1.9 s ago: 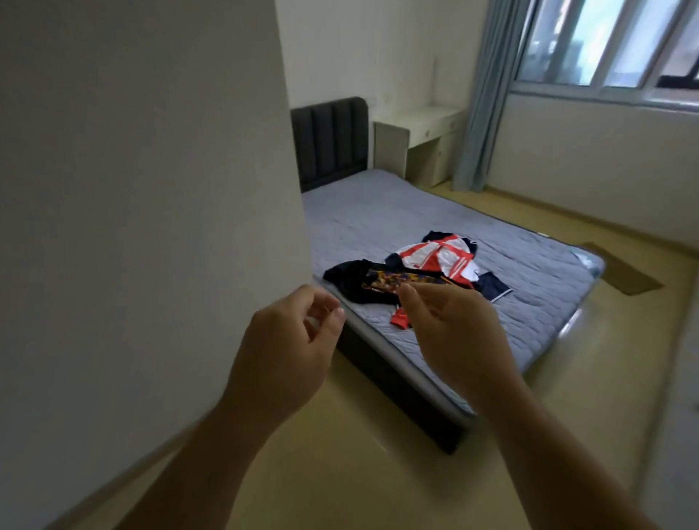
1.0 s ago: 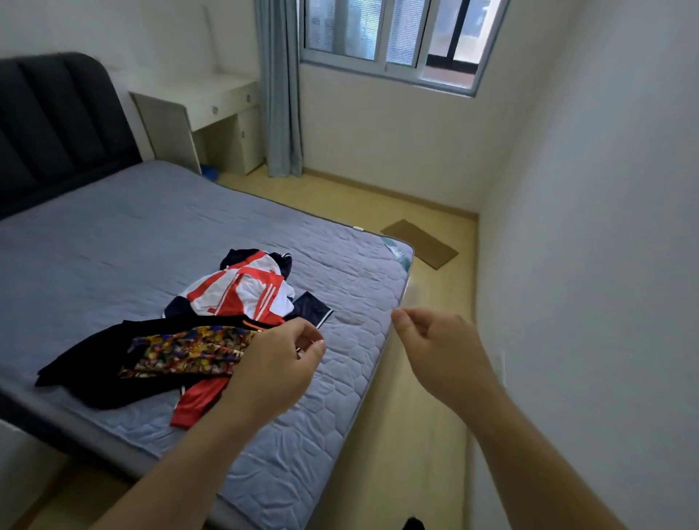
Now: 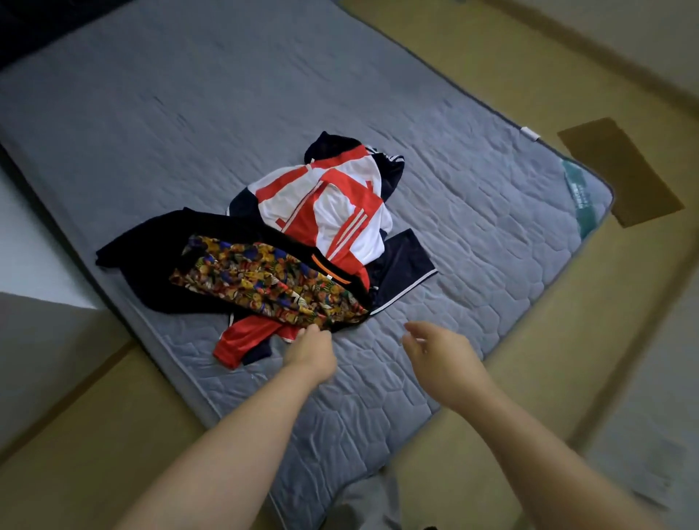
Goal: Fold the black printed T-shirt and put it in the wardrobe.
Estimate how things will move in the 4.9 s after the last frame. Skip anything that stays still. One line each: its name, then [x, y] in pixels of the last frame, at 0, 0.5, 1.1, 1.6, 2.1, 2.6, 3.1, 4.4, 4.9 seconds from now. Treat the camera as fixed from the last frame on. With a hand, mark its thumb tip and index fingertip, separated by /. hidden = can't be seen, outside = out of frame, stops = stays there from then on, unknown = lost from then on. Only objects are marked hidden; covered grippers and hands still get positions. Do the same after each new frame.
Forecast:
black shirt with colorful bear print: [229, 268] [233, 268] [217, 260] [353, 236] [491, 269] [528, 253] [541, 301] [555, 252] [605, 255]
left hand: [326, 347]/[327, 341] [317, 336]/[318, 327] [313, 250]/[321, 238] unknown
right hand: [405, 332]/[405, 319] [388, 309]/[390, 304] [366, 292]/[366, 286] [301, 256]/[325, 192] unknown

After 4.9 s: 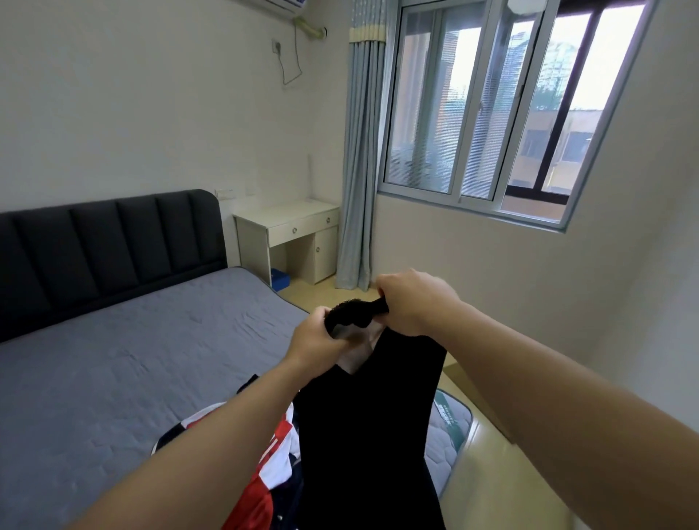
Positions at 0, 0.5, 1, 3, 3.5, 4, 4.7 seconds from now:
black shirt with colorful bear print: [366, 432] [430, 412] [451, 356] [438, 381] [366, 322] [321, 239] [348, 368]
left hand: [356, 337]/[342, 323] [360, 375]/[350, 365] [353, 326]/[349, 329] [412, 410]/[407, 423] [314, 272]/[320, 266] [299, 217]/[301, 206] [345, 446]/[346, 433]
right hand: [378, 313]/[386, 297] [487, 277]/[488, 274] [507, 237]/[514, 225] [447, 337]/[437, 339] [373, 247]/[366, 247] [380, 200]/[367, 198] [406, 356]/[406, 359]

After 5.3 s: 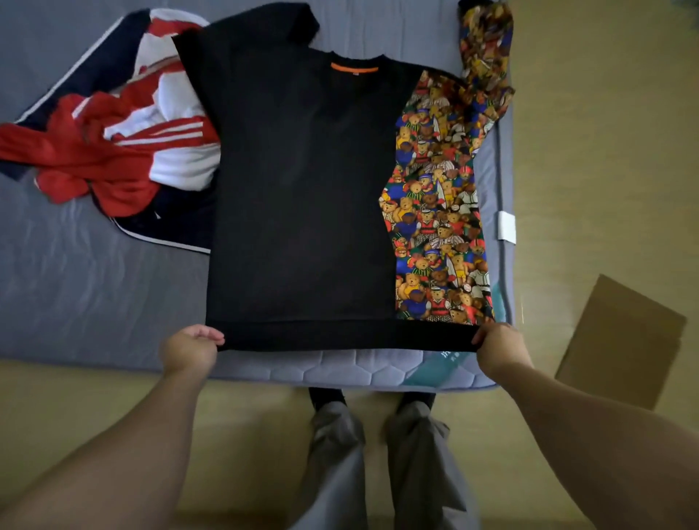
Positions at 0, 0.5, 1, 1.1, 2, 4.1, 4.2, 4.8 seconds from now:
black shirt with colorful bear print: [344, 202] [342, 228] [347, 211] [347, 211] [374, 122] [346, 206] [345, 205] [338, 204]
left hand: [200, 353]/[223, 341] [221, 387]/[235, 386] [297, 310]/[299, 320] [328, 276]/[330, 282] [459, 105]/[458, 112] [297, 222]/[301, 250] [309, 210]/[291, 239] [293, 208]/[274, 178]
right hand: [494, 343]/[475, 341] [465, 383]/[463, 381] [454, 313]/[458, 322] [464, 277]/[469, 288] [511, 116]/[496, 117] [407, 181]/[411, 177] [416, 173]/[415, 150] [354, 234]/[340, 220]

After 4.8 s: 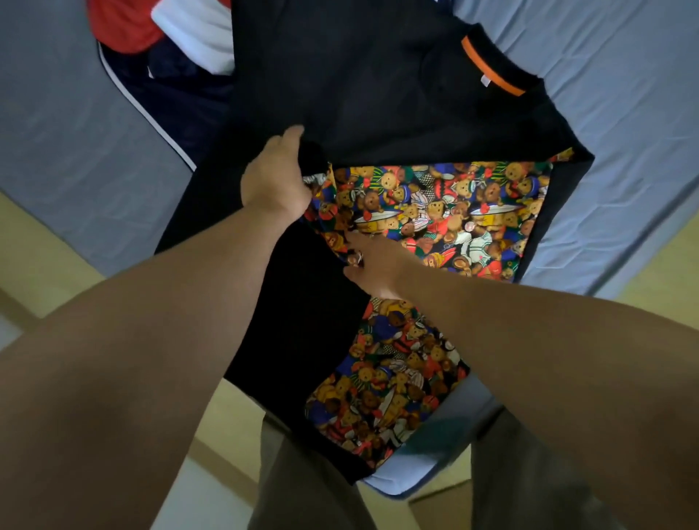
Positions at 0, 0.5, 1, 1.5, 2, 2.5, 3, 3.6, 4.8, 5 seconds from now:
black shirt with colorful bear print: [360, 208] [354, 209] [355, 213] [385, 197] [383, 197] [378, 210] [337, 210] [330, 193] [317, 180] [317, 185]
left hand: [297, 184]/[297, 129] [190, 215]/[202, 246] [323, 228]/[327, 263] [523, 295]/[528, 303] [444, 234]/[442, 266] [345, 154]/[323, 167] outside/[238, 33] outside/[272, 32] outside outside
right hand: [346, 265]/[348, 231] [363, 266]/[340, 222] [516, 197]/[523, 157] [596, 171]/[592, 182] [575, 212]/[599, 180] [448, 207]/[440, 187] outside outside outside outside

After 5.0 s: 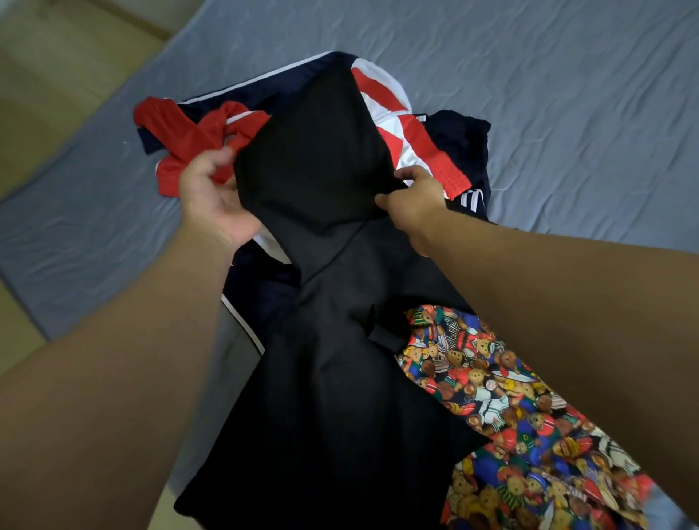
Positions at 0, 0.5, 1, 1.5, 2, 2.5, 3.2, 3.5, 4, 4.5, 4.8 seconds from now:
black shirt with colorful bear print: [382, 366] [416, 403] [420, 413] [414, 386] [425, 400] [425, 403] [426, 396] [429, 398] [442, 401] [399, 468] [395, 458]
left hand: [245, 155]/[260, 137] [376, 283]/[383, 272] [396, 299]/[363, 300] [486, 439]/[515, 418] [427, 272]/[447, 248] [396, 235]/[394, 226] [418, 240]/[433, 201] [420, 239]/[425, 229] [403, 230]/[393, 212] [215, 435]/[240, 434] [221, 473]/[240, 460]
right hand: [378, 197]/[390, 178] [434, 253]/[403, 275] [445, 344]/[454, 339] [597, 358]/[527, 364] [578, 463]/[564, 443] [576, 406]/[576, 410] [598, 370]/[630, 329] [616, 380]/[625, 363] [682, 379]/outside outside outside

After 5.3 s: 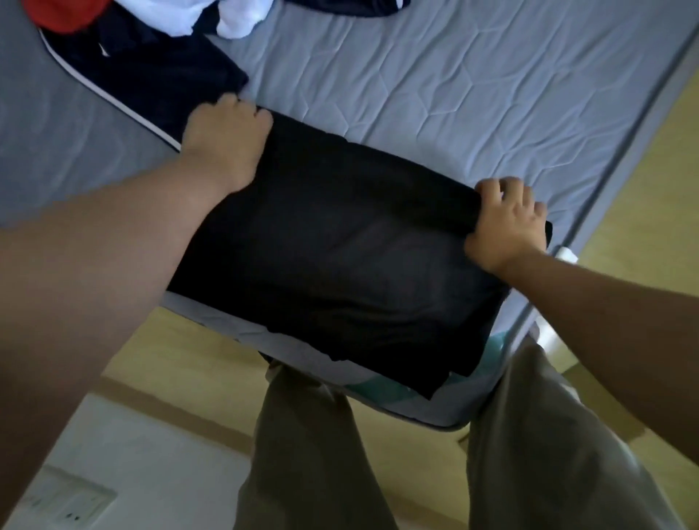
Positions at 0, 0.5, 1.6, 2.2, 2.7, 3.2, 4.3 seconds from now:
black shirt with colorful bear print: [349, 251] [357, 257] [362, 205] [376, 219] stops
left hand: [239, 154]/[250, 136] [252, 131]/[260, 124] [202, 189]/[183, 215] [239, 307]/[240, 342] [259, 278]/[212, 275] [339, 186]/[317, 161] [285, 205]/[241, 191]
right hand: [475, 239]/[483, 197] [516, 224]/[510, 221] [512, 237]/[495, 270] [548, 130]/[568, 154] [482, 151]/[522, 118] [350, 173]/[351, 137] [435, 131]/[466, 93]

